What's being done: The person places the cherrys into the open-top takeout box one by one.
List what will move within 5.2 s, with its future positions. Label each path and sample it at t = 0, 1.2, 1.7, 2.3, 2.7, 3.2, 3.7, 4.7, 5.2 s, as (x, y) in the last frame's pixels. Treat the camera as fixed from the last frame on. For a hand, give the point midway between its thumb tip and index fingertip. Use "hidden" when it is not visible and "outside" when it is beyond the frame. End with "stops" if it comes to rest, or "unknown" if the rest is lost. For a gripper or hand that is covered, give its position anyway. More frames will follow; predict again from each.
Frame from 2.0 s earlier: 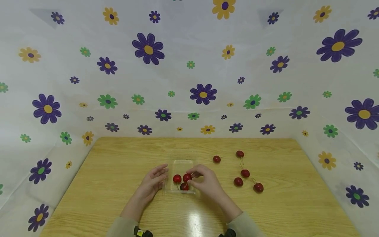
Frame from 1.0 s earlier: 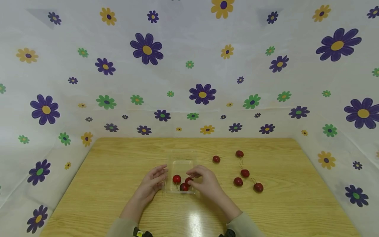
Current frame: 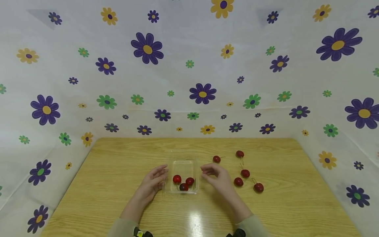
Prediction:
right hand: (202, 170) (230, 167) (240, 168) (252, 170) (256, 173) (259, 178) (258, 181) stops

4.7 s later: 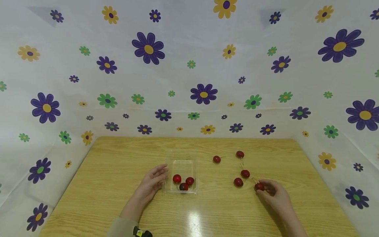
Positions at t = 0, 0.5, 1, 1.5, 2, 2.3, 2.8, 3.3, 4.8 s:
red cherry: (259, 187) (259, 185) (256, 182) (251, 180) (244, 179) (238, 178) (230, 175) (223, 172) (194, 168)
right hand: (257, 184) (257, 181) (253, 179) (249, 177) (242, 176) (237, 175) (229, 173) (222, 170) (193, 167)

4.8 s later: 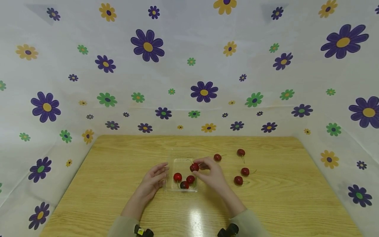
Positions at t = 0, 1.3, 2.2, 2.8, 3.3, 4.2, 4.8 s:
red cherry: (194, 167) (187, 174) (182, 176) stops
right hand: (194, 166) (187, 173) (188, 172) (198, 168) (210, 164) (225, 163) (234, 163)

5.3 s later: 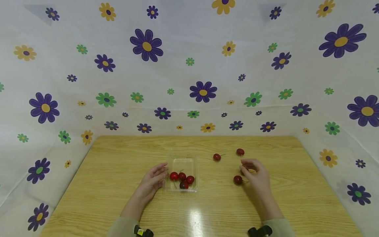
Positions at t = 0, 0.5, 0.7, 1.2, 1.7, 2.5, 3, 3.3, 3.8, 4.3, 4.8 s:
red cherry: (244, 171) (244, 171) (244, 171) (244, 171) (246, 171) (246, 170) (246, 169) (246, 168) (242, 166) (235, 165) (224, 163)
right hand: (240, 163) (245, 163) (246, 163) (247, 165) (246, 167) (245, 168) (245, 167) (245, 166) (241, 164) (234, 164) (224, 162)

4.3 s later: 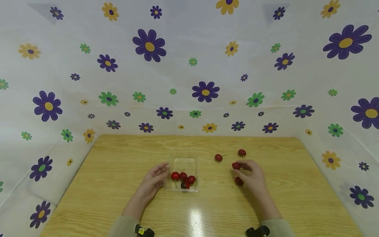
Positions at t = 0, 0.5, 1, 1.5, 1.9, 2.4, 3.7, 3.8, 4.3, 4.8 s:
red cherry: (236, 166) (226, 164) (214, 163) (205, 163) (200, 165) (193, 167) (182, 171) (183, 170) (181, 158) (181, 158)
right hand: (235, 164) (226, 163) (214, 162) (205, 162) (200, 164) (194, 167) (183, 170) (183, 169) stops

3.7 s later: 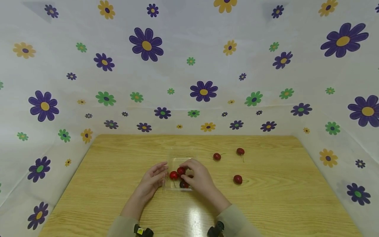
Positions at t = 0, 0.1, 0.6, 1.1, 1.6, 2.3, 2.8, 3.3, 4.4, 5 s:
red cherry: (181, 171) (181, 171) (180, 159) stops
right hand: (182, 170) (182, 169) (183, 168) (184, 167) (192, 164) (205, 162) (211, 162) (218, 164) (232, 168) (236, 173)

